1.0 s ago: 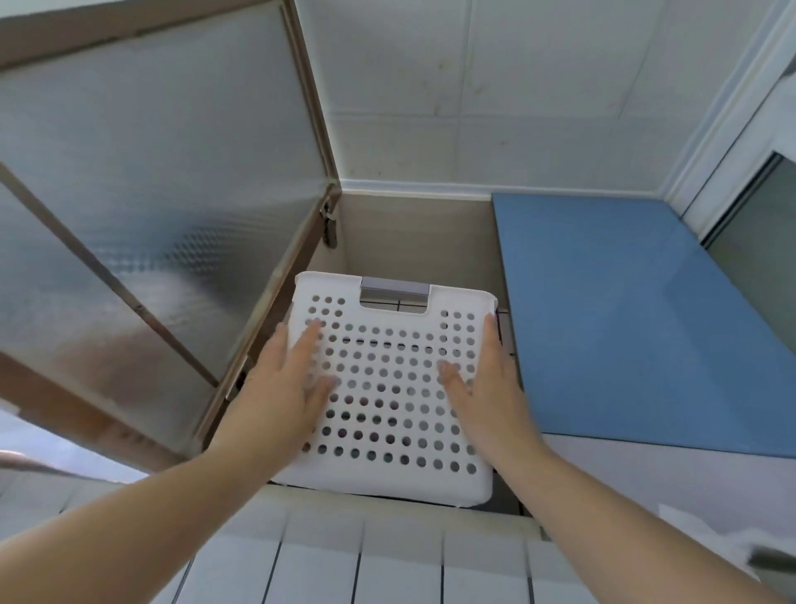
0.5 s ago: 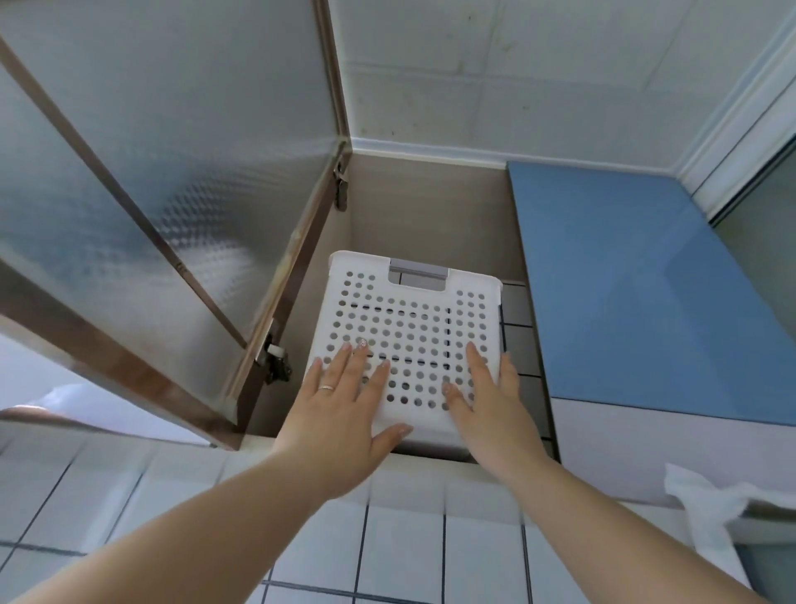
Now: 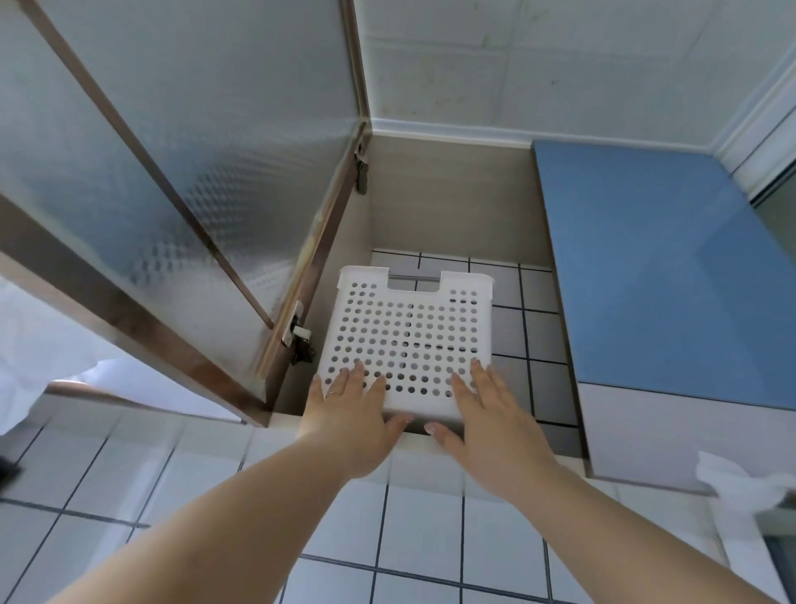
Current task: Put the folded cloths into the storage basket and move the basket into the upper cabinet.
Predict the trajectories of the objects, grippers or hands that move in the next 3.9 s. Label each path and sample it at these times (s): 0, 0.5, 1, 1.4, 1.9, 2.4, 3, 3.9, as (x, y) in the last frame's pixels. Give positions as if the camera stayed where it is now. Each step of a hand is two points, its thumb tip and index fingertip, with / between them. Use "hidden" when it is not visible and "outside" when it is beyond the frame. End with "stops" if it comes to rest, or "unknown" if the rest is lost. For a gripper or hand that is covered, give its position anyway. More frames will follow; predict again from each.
white perforated storage basket: (408, 340) (423, 350) (423, 338) (423, 338) (423, 338) hidden hidden hidden
blue cabinet door with silver lining: (199, 181) (199, 181) (199, 181) (233, 120) (357, 127) (447, 242) (440, 271) (443, 275)
left hand: (406, 408)/(381, 365) (397, 421)/(382, 380) (40, 570)/(15, 574) (28, 359)/(48, 259) (264, 412)/(284, 295) (513, 493)/(503, 394) (510, 526)/(505, 433) (497, 538)/(488, 447)
right hand: (427, 418)/(454, 365) (427, 429)/(443, 368) (234, 551)/(238, 439) (35, 600)/(134, 423) outside/(205, 315) outside/(589, 476) (597, 599)/(559, 509) (596, 544)/(552, 486)

